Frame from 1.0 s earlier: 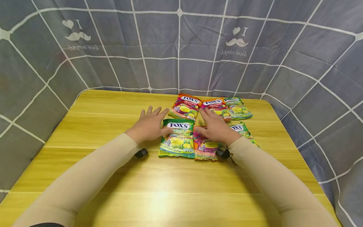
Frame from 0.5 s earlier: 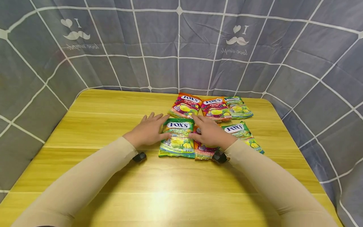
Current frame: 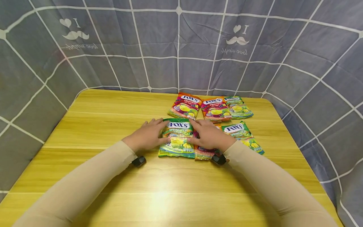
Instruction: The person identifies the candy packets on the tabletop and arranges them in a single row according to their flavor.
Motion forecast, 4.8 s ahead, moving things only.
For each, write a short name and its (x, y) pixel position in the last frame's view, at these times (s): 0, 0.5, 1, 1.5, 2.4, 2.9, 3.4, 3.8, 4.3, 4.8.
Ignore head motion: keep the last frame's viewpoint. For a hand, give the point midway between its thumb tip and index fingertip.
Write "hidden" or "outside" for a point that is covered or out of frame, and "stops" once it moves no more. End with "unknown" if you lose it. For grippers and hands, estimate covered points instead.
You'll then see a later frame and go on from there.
green Fox's candy packet: (178, 138) (178, 138) (177, 138) (177, 139) (174, 137) (162, 134) (147, 135) (134, 136) (119, 133) (105, 131)
left hand: (169, 131) (167, 134) (168, 135) (169, 136) (166, 134) (155, 131) (142, 131) (131, 132) (115, 129) (99, 128)

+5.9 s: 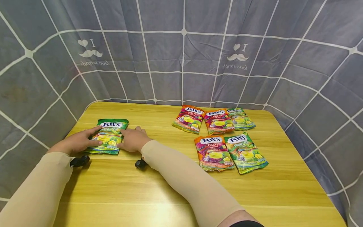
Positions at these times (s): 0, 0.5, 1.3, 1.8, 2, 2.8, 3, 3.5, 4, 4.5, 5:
green Fox's candy packet: (246, 153) (246, 153) (246, 153) (246, 153) (246, 153) (246, 153) (246, 153) (246, 153) (246, 153) (253, 149) (252, 150)
left hand: (99, 134) (100, 134) (132, 128) (156, 129) (163, 130) (184, 137) (192, 141) (223, 149) (233, 152) (237, 152) unknown
right hand: (114, 138) (115, 139) (140, 136) (168, 134) (177, 134) (200, 137) (208, 138) (225, 140) (234, 143) (244, 143) (252, 146)

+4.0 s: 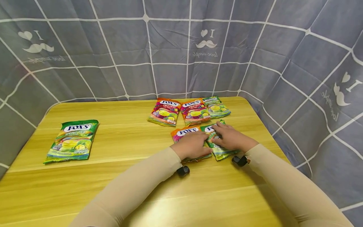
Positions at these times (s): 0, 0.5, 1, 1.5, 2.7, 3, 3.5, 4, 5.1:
green Fox's candy packet: (220, 141) (222, 139) (223, 139) (222, 138) (209, 126) (196, 127) (171, 130) (146, 135) (117, 140)
right hand: (210, 133) (220, 132) (228, 134) (229, 132) (220, 118) (208, 119) (187, 121) (164, 129) (138, 137)

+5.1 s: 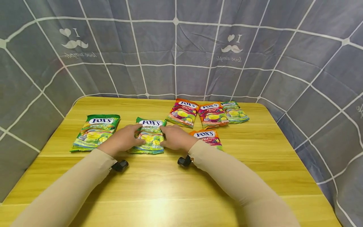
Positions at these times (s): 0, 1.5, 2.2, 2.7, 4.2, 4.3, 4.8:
green Fox's candy packet: (149, 136) (136, 136) stops
left hand: (142, 133) (129, 134) stops
right hand: (157, 135) (144, 136) stops

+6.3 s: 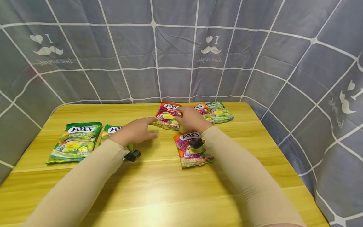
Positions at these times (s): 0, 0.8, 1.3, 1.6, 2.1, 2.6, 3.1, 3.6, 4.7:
green Fox's candy packet: (219, 112) (219, 112) (219, 112) (217, 112) (218, 113) (219, 115) (221, 117) (222, 118) (224, 120)
left hand: (156, 127) (217, 126) (216, 128) (214, 126) (212, 129) (211, 132) (211, 129) (213, 129) (215, 122)
right hand: (173, 114) (216, 115) (217, 116) (218, 117) (219, 118) (221, 122) (223, 119) (226, 119) (227, 119)

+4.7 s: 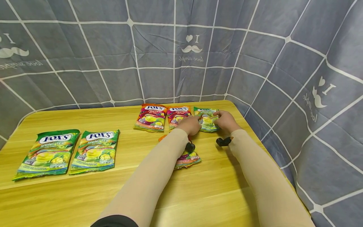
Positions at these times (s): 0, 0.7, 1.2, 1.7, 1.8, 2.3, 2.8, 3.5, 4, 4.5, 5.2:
green Fox's candy packet: (207, 119) (210, 116) (209, 112) (201, 109) (199, 109) (186, 110) (165, 122) (142, 140) (136, 145) stops
left hand: (200, 121) (201, 115) (200, 110) (193, 106) (191, 105) (178, 107) (156, 119) (131, 138) (125, 144) (125, 147) (126, 149)
right hand: (211, 118) (213, 111) (214, 107) (208, 104) (206, 104) (193, 105) (171, 115) (148, 138) (144, 144) (144, 149) unknown

